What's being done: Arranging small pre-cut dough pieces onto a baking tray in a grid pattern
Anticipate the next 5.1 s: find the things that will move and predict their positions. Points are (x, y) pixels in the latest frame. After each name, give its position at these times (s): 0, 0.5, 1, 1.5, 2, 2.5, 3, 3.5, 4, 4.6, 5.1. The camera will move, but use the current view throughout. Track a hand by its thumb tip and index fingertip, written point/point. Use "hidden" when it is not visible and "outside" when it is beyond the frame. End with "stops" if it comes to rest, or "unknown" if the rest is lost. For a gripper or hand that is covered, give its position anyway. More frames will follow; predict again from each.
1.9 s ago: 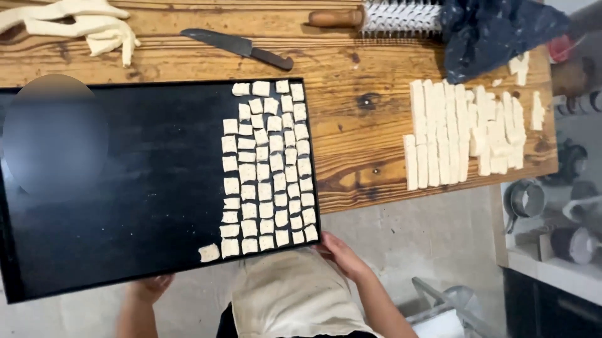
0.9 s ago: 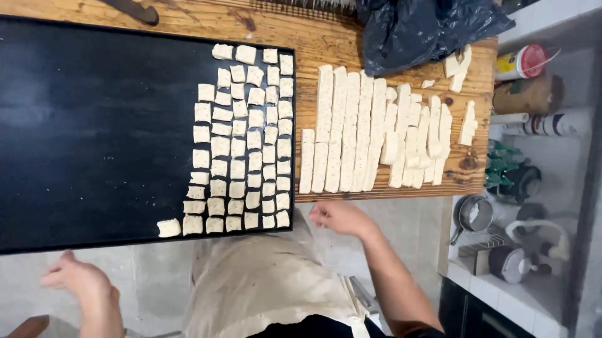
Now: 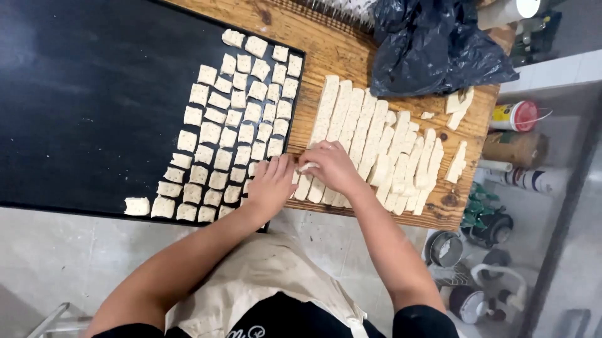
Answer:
short dough strip: (303, 178) (300, 165) (202, 152) (185, 120) (148, 150) (107, 206) (130, 196) (139, 172) (155, 150) stops
long dough strip: (325, 108) (325, 108) (325, 108) (325, 108) (325, 108) (325, 108) (325, 108) (325, 108) (325, 108) (325, 108) (342, 115)
left hand: (296, 187)/(290, 161) (299, 158)/(305, 144) (196, 136)/(203, 122) (180, 97)/(186, 86) (144, 153)/(148, 137) (93, 209)/(98, 192) (120, 206)/(120, 191) (133, 181)/(127, 167) (138, 165)/(131, 156) (311, 141)/(298, 113) (323, 145)/(320, 131)
right hand: (302, 174)/(304, 167) (314, 145)/(311, 126) (206, 61)/(207, 38) (182, 33)/(185, 31) (126, 125)/(131, 109) (113, 179)/(111, 167) (106, 179)/(109, 173) (115, 166)/(122, 155) (150, 140)/(155, 124) (322, 101)/(336, 79) (346, 112)/(352, 95)

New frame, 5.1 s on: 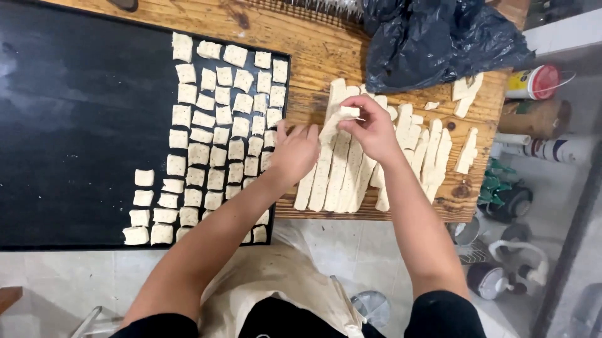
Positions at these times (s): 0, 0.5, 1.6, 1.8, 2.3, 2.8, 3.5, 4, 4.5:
long dough strip: (337, 120) (288, 151) (84, 179) (97, 177) (118, 169) (122, 156) (117, 129) (110, 85) (117, 32)
left hand: (319, 153)/(315, 138) (267, 170)/(280, 154) (93, 178)/(78, 149) (88, 168)/(94, 146) (122, 173)/(128, 158) (117, 161)/(124, 145) (119, 138)/(121, 123) (111, 106)/(103, 83) (127, 164)/(127, 139)
right hand: (339, 120)/(344, 100) (305, 121)/(306, 115) (115, 157)/(122, 142) (103, 166)/(113, 153) (106, 138)/(111, 133) (107, 106)/(111, 97) (118, 116)/(118, 105) (112, 80)/(113, 71) (171, 44)/(181, 36)

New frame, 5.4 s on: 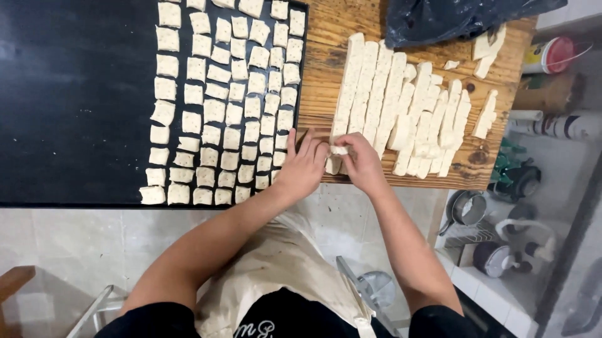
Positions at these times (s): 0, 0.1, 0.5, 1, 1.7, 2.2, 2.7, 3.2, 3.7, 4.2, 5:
short dough strip: (336, 155) (338, 155) (296, 165) (116, 225) (144, 201) (150, 193) (126, 168) (127, 168) (139, 144) (142, 139) (142, 139)
long dough strip: (348, 84) (348, 84) (348, 84) (348, 84) (348, 84) (348, 84) (348, 84) (348, 84) (348, 84) (348, 84) (360, 85)
left hand: (323, 168)/(325, 146) (322, 170)/(329, 153) (298, 170)/(305, 159) (98, 232)/(101, 217) (114, 218)/(115, 197) (121, 196)/(115, 184) (99, 172)/(85, 157) (101, 172)/(90, 160) (121, 169)/(111, 154) (147, 163)/(148, 155) (353, 110)/(343, 82)
right hand: (339, 153)/(337, 142) (340, 155)/(343, 143) (325, 140)/(327, 127) (107, 202)/(110, 191) (105, 180)/(115, 171) (102, 158)/(106, 149) (97, 119)/(93, 105) (114, 157)/(117, 150) (105, 137)/(110, 130) (309, 87)/(318, 72) (362, 90)/(366, 71)

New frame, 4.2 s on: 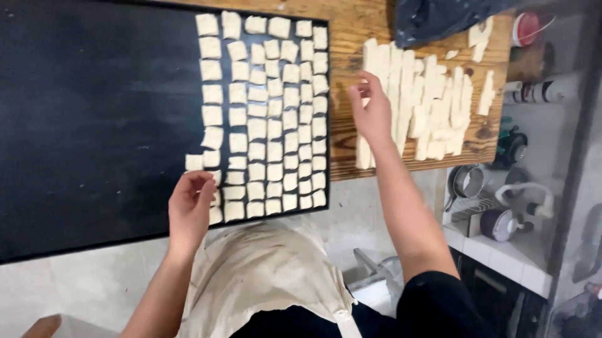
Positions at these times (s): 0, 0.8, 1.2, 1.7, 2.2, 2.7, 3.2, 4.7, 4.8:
long dough strip: (369, 64) (385, 81) (412, 87) (309, 135) (171, 198) (185, 181) (184, 161) (171, 118) (175, 110)
left hand: (213, 182)/(213, 175) (377, 106)/(365, 82) (414, 113)/(410, 81) (307, 146)/(315, 132) (162, 209)/(167, 186) (178, 174)/(187, 164) (180, 162)/(180, 151) (152, 109)/(151, 99) (156, 101)/(147, 96)
right hand: (347, 91)/(353, 77) (389, 86)/(391, 69) (434, 56)/(428, 54) (334, 101)/(321, 98) (180, 144)/(178, 132) (179, 133)/(178, 125) (160, 137)/(161, 127) (153, 34)/(157, 23) (145, 34)/(148, 21)

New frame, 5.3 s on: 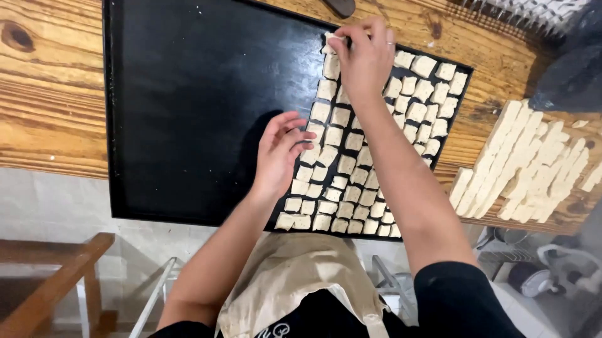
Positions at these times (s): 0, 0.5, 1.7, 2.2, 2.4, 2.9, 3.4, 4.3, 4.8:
short dough strip: (461, 188) hidden (458, 197) (311, 226) (241, 229) (250, 224) (256, 226) (266, 198) (284, 164)
left hand: (297, 129)/(297, 114) (333, 174)/(343, 166) (466, 222)/(469, 198) (322, 239)/(325, 224) (249, 240)/(248, 223) (250, 236)/(249, 217) (251, 238)/(250, 217) (257, 199)/(256, 191) (264, 193)/(264, 187)
right hand: (329, 35)/(340, 36) (448, 154)/(461, 140) (485, 206)/(499, 193) (366, 204)/(368, 191) (284, 216)/(286, 203) (261, 217)/(259, 209) (260, 209)/(267, 201) (269, 196)/(273, 185) (283, 165)/(281, 164)

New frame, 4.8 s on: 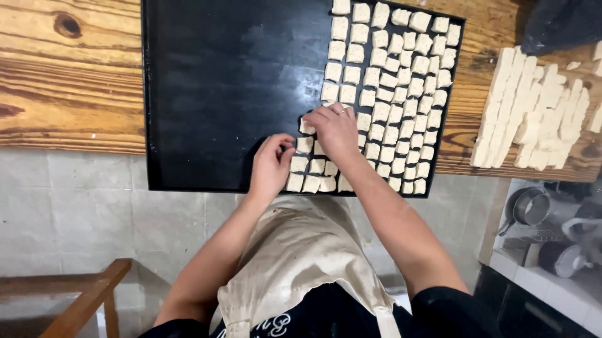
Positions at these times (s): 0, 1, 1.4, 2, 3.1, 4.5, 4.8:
long dough strip: (499, 86) (499, 86) (515, 93) (565, 73) outside (409, 119) (291, 147)
left hand: (293, 149)/(293, 140) (497, 100)/(498, 74) (504, 113)/(501, 96) (582, 87)/(589, 66) outside (434, 118)/(435, 104) (301, 147)/(299, 128)
right hand: (307, 122)/(305, 122) (516, 69)/(522, 51) (553, 87)/(558, 75) (600, 56)/outside outside (439, 53)/(430, 46) (323, 88)/(319, 76)

